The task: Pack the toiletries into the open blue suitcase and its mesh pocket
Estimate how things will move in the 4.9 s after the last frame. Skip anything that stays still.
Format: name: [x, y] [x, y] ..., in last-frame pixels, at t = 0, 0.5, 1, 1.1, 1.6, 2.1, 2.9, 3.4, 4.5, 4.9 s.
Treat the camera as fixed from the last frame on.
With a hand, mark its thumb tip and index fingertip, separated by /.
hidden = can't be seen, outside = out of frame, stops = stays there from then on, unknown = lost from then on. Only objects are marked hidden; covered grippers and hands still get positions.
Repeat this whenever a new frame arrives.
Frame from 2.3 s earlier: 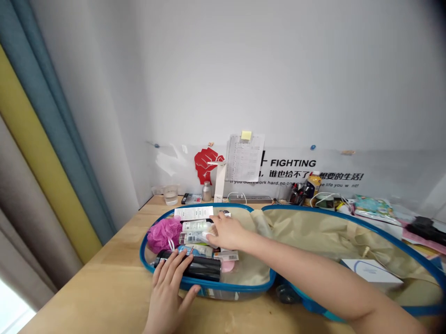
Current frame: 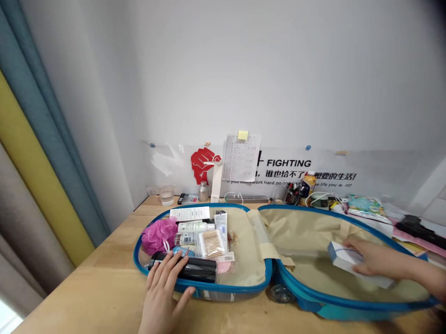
blue suitcase: [272, 254] [272, 254] [272, 254] [272, 254] [272, 254] [272, 254] [272, 254] [272, 254] [270, 256] [260, 254]
pack of cotton swabs: [212, 243] [212, 243] [212, 243] [212, 243] [212, 243] [212, 243] [210, 244] [211, 249] [214, 254] [214, 254]
white and blue box: [354, 262] [214, 229] [175, 239] [176, 241] [181, 243] [184, 247] stops
left hand: [187, 280]/[187, 257] [187, 280]/[186, 257] [188, 279]/[185, 257] [188, 280]/[185, 257] [187, 280]/[185, 256] [196, 256]/[198, 235] [197, 255]/[198, 236] [202, 255]/[206, 243] [245, 287]/[242, 286] [230, 294]/[230, 287]
right hand: [350, 259]/[338, 247] [218, 236]/[219, 220] [177, 242]/[180, 239] [182, 240]/[180, 239] [192, 233]/[185, 223] [246, 257]/[233, 243] [211, 256]/[211, 239] [218, 258]/[206, 242] [336, 307]/[333, 304] [330, 309]/[330, 309]

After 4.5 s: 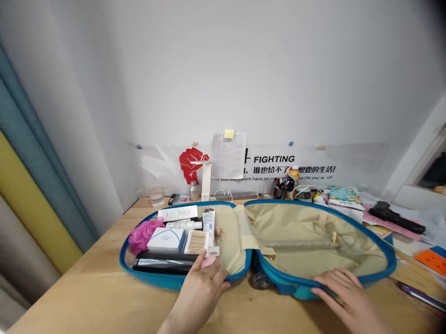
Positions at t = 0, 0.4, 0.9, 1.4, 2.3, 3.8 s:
blue suitcase: [254, 247] [247, 246] [232, 250] [241, 251] stops
long white carton: [178, 213] [178, 213] [178, 213] [178, 213] [165, 210] [287, 253]
left hand: [227, 277]/[227, 276] [213, 284]/[214, 278] [198, 296]/[199, 284] [170, 245]/[167, 235] [169, 214]/[167, 205] [289, 266]/[283, 243]
right hand: [309, 286]/[308, 284] [302, 288]/[303, 288] [294, 287]/[289, 285] [351, 265]/[338, 243] [352, 265]/[336, 248] [356, 267]/[340, 260]

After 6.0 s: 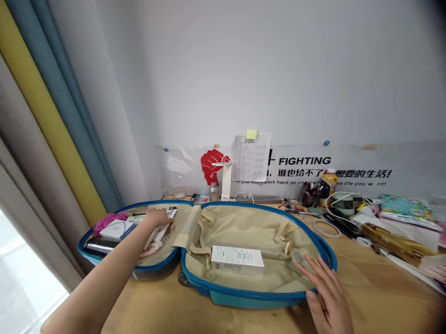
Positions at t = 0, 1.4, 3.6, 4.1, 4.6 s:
white and blue box: [118, 229] [118, 229] [152, 202] [283, 253] [287, 259]

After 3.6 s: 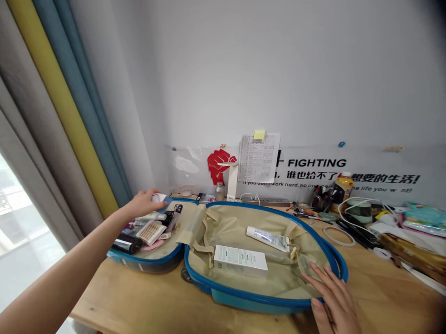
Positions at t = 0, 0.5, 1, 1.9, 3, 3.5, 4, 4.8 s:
white and blue box: [159, 199] [290, 259] [295, 265] [292, 276] [287, 273] stops
black cylindrical bottle: [123, 243] [123, 243] [123, 243] [123, 243] [123, 243] [123, 243] [124, 240] [227, 250]
left hand: [169, 202]/[159, 194] [302, 250]/[283, 243] [313, 267]/[291, 249] [295, 298]/[291, 264] [259, 284]/[263, 251] [181, 221]/[184, 216] [114, 246]/[133, 234] [218, 261]/[231, 235]

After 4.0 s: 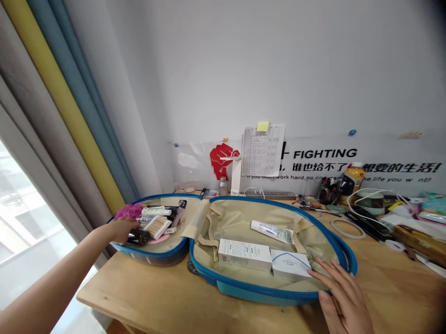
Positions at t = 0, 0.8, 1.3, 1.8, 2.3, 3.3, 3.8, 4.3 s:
pack of cotton swabs: [157, 226] [157, 226] [157, 226] [157, 226] [157, 226] [161, 219] [274, 242] [298, 264]
black cylindrical bottle: [130, 235] [229, 243] [249, 272] stops
left hand: [122, 241]/[140, 229] [222, 254]/[234, 229] [248, 289]/[250, 261] [246, 286]/[249, 263] [231, 277]/[235, 263] [173, 222]/[164, 208] [291, 242]/[266, 226] [302, 254]/[288, 250]

